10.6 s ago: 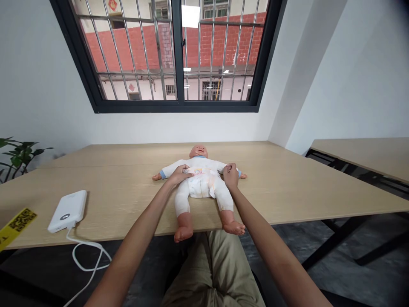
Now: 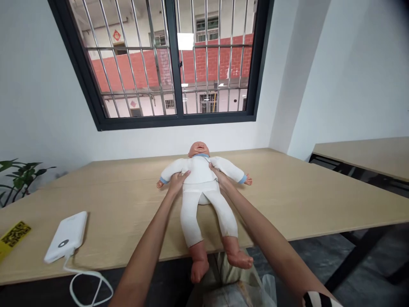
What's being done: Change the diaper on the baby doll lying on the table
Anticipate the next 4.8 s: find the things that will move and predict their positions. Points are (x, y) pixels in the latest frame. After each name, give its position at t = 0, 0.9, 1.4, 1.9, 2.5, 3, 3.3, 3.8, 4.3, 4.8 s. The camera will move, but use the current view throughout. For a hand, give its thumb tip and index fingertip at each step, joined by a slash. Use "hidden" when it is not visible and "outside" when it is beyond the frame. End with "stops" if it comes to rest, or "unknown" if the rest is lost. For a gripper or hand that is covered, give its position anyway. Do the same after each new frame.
baby doll in white outfit: (201, 181) (200, 186) (200, 188) (203, 190) (202, 188) stops

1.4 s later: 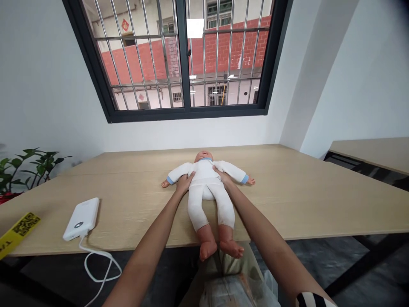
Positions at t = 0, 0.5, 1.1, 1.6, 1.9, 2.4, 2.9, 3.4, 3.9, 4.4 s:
baby doll in white outfit: (206, 182) (211, 188) (209, 186) (206, 184) stops
left hand: (195, 172)/(193, 175) (195, 179)/(191, 181) (198, 183)/(193, 181) (196, 179)/(192, 179) (196, 179)/(191, 179) (192, 178)/(188, 179) (193, 183)/(190, 177) (194, 183)/(193, 183) (191, 184)/(191, 184) (189, 184)/(189, 183)

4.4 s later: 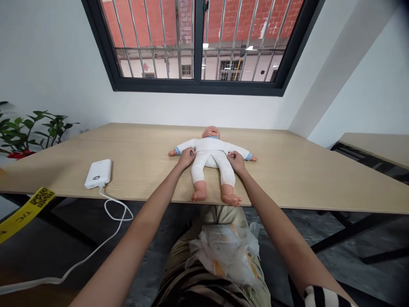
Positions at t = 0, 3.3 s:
white diaper with orange print: (225, 252) (211, 198)
left hand: (194, 156)/(194, 155) (197, 161)/(213, 162)
right hand: (228, 157)/(228, 157) (217, 187)/(227, 165)

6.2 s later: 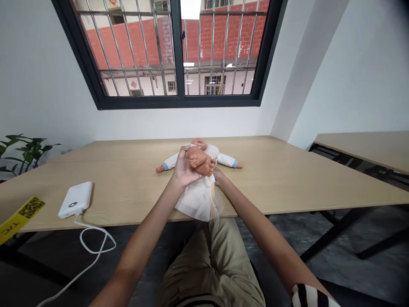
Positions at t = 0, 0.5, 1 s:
left hand: (192, 144)/(207, 146) (190, 177)/(208, 176) (193, 187)/(205, 190)

